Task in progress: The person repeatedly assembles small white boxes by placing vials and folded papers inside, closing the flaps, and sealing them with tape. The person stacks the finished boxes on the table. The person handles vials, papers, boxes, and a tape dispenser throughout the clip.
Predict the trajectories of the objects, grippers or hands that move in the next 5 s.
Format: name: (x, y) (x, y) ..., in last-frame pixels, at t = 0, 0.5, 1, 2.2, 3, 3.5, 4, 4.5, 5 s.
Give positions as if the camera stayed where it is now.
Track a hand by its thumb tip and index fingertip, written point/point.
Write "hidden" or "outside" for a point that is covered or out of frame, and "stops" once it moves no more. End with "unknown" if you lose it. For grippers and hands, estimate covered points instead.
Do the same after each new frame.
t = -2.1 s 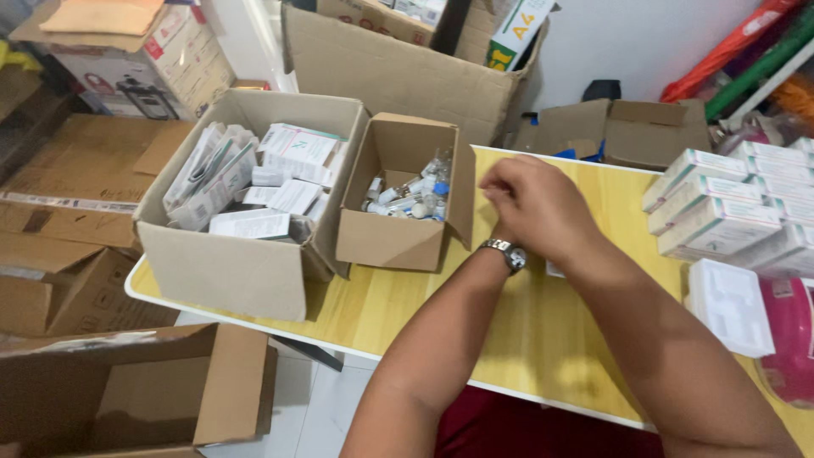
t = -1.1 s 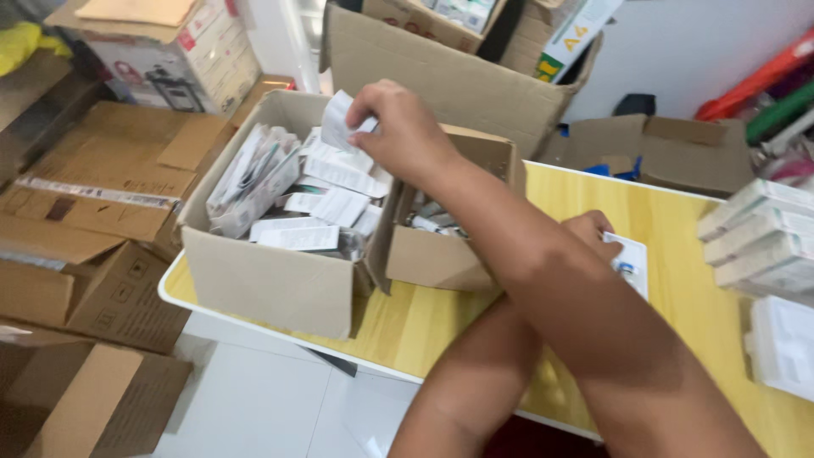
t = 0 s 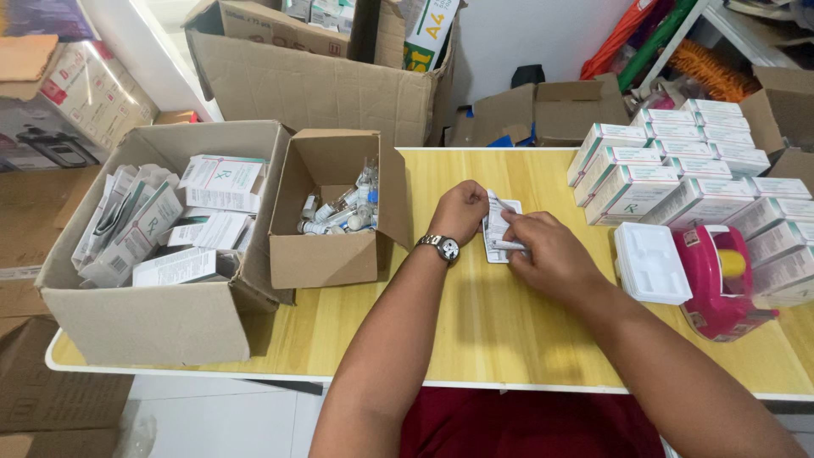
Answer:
folded white printed leaflet: (504, 223) (504, 226) (521, 224) (521, 212) (533, 204) (512, 203) (527, 203) (524, 202) (555, 202)
left hand: (487, 202)/(487, 203) (502, 203)/(495, 201) (520, 196)/(515, 198) (513, 177)/(512, 183) (526, 187)/(527, 198) (502, 169)/(507, 185) (518, 177)/(520, 190) (516, 175)/(517, 185) (551, 227)/(556, 200)
right hand: (515, 257)/(509, 238) (506, 259)/(513, 239) (532, 223)/(549, 213) (523, 239)/(531, 213) (534, 223)/(548, 204) (513, 257)/(530, 238) (524, 245)/(532, 228) (526, 240)/(524, 231) (547, 214)/(588, 177)

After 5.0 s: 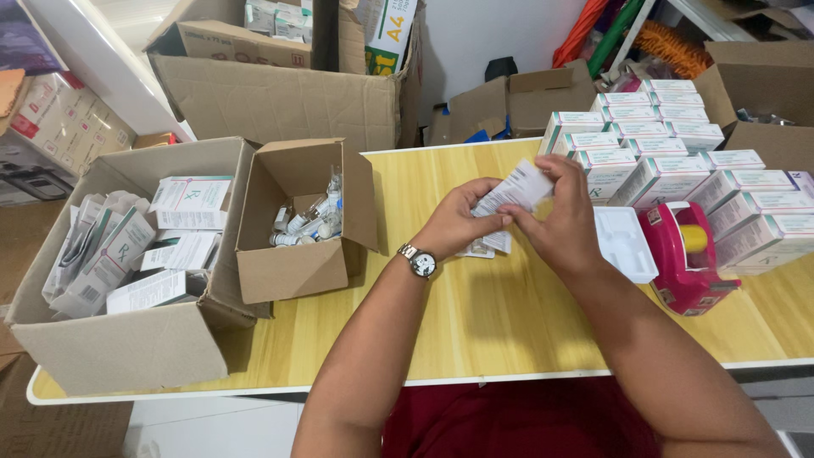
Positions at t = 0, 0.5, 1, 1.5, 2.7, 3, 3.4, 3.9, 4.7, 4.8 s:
folded white printed leaflet: (513, 195) (531, 200) (540, 186) (545, 184) (488, 182) (501, 210) (509, 206) (485, 216) (460, 230) (451, 225)
left hand: (511, 219)/(516, 193) (516, 232)/(503, 222) (507, 205)/(485, 187) (505, 205)/(503, 194) (484, 185)/(494, 178) (491, 202)/(494, 207) (494, 202)/(486, 176) (484, 218)/(468, 195) (465, 237)/(462, 214) (461, 239)/(458, 211)
right hand: (506, 207)/(540, 167) (553, 179)/(555, 174) (582, 161)/(582, 157) (585, 162)/(587, 158) (504, 213)/(496, 195) (517, 194)/(525, 166) (524, 190)/(525, 189) (489, 202)/(486, 195) (469, 215)/(467, 210) (456, 211)/(445, 200)

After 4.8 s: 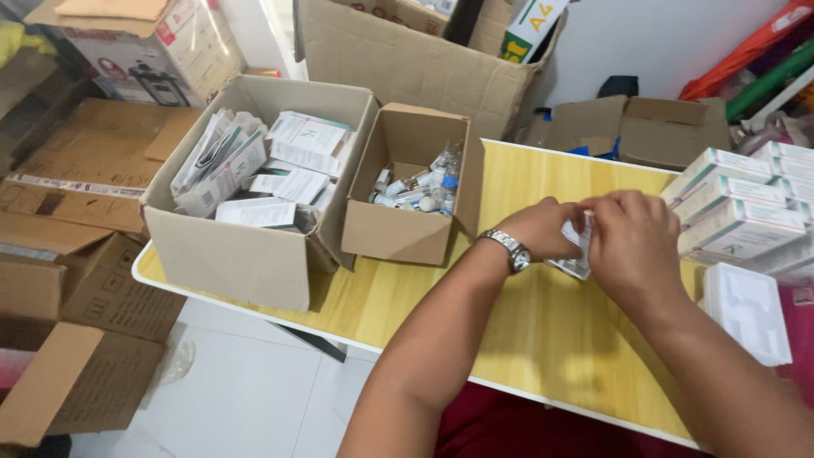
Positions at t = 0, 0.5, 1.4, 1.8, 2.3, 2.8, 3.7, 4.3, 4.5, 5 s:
folded white printed leaflet: (576, 237) (589, 232) (595, 238) (597, 240) (606, 239) (606, 240) (596, 238) (616, 232) (622, 243) (608, 243)
white Rx medicine carton: (307, 135) (307, 135) (359, 59) (684, 213) (604, 256) (620, 223) (618, 239) (619, 227) (616, 227) (605, 232)
left hand: (579, 254)/(580, 224) (577, 251)/(576, 219) (587, 249)/(583, 214) (596, 270)/(587, 231) (621, 251)/(602, 231) (615, 217)/(610, 215) (597, 218)/(621, 186) (651, 221)/(660, 176) (661, 234)/(661, 183) (647, 226)/(647, 191)
right hand: (595, 224)/(585, 210) (284, 170)/(275, 161) (389, 26)/(396, 14) (763, 157)/(722, 146) (641, 224)/(652, 168) (637, 232)/(701, 156) (704, 208)/(698, 168) (721, 197)/(758, 177) (710, 200)/(725, 200) (717, 207)/(720, 181)

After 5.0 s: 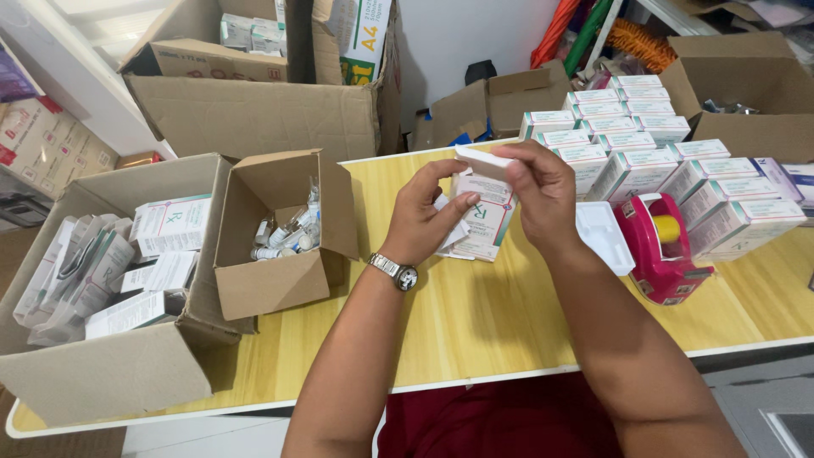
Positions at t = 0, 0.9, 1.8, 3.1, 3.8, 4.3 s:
folded white printed leaflet: (452, 225) (447, 226) (450, 235) (458, 214) (448, 204) (464, 189)
white Rx medicine carton: (483, 207) (471, 214) (478, 218) (438, 157) (420, 149) (404, 149)
left hand: (474, 200)/(463, 171) (470, 194)/(450, 147) (468, 196)/(463, 173) (392, 160)/(386, 152) (379, 158)/(377, 156) (370, 159)/(377, 158)
right hand: (507, 169)/(502, 147) (503, 170)/(500, 164) (487, 186)/(487, 176) (465, 185)/(456, 173) (465, 190)/(454, 176) (474, 188)/(466, 174)

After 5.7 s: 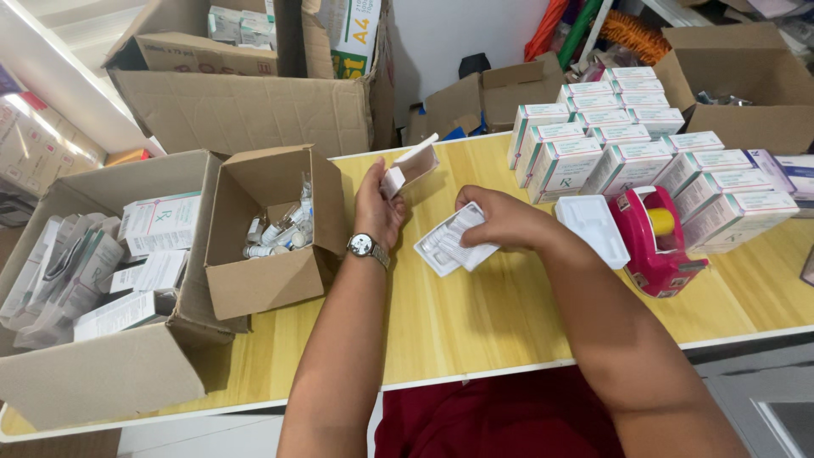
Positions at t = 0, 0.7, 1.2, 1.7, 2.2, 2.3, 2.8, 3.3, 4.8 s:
folded white printed leaflet: (468, 238) (506, 162) (512, 177) (505, 193) (490, 186) (489, 182) (486, 181) (487, 183) (491, 176)
white plastic tray with vials: (448, 242) (492, 153) (499, 175) (491, 190) (476, 192) (480, 186) (482, 186) (486, 186) (492, 182)
white Rx medicine carton: (408, 167) (458, 215) (437, 219) (439, 219) (445, 203) (453, 201) (463, 206) (468, 209) (471, 207)
left hand: (378, 158)/(394, 170) (438, 179)/(433, 223) (420, 174)/(407, 218) (425, 174)/(407, 217) (468, 189)/(449, 166) (485, 229)/(455, 166) (475, 222)/(462, 169) (475, 223)/(466, 168) (487, 215)/(467, 161)
right hand: (463, 241)/(458, 218) (495, 160)/(506, 136) (505, 175)/(515, 153) (498, 192)/(500, 169) (485, 181)/(495, 157) (485, 179)/(498, 156) (485, 173)/(492, 141) (480, 178)/(497, 140) (483, 187)/(497, 145)

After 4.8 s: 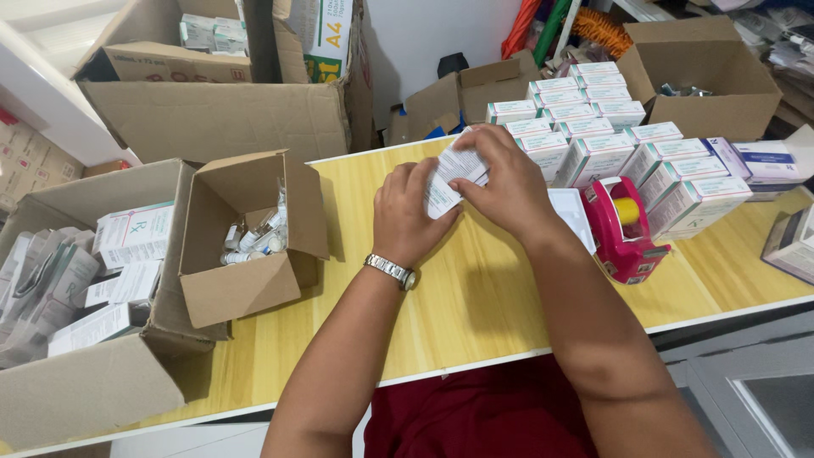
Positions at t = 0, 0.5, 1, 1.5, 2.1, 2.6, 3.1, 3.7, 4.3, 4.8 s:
folded white printed leaflet: (458, 173) (448, 173) (436, 181) hidden hidden hidden hidden hidden hidden hidden
white Rx medicine carton: (441, 204) (442, 204) (442, 203) (441, 174) (433, 183) (433, 198) stops
left hand: (457, 211)/(434, 159) (458, 200)/(421, 160) (453, 206)/(422, 157) (451, 206)/(420, 154) (443, 207)/(396, 146) (431, 187)/(424, 172) (413, 184)/(423, 175) (410, 191)/(422, 182) (429, 195)/(420, 178) (437, 206)/(421, 173)
right hand: (452, 184)/(462, 142) (441, 172)/(453, 128) (448, 185)/(424, 150) (441, 189)/(442, 181) (457, 164)/(457, 160) (443, 180)/(455, 165) (443, 180)/(436, 170) (448, 197)/(439, 183) (446, 187)/(441, 177) (470, 206)/(470, 175)

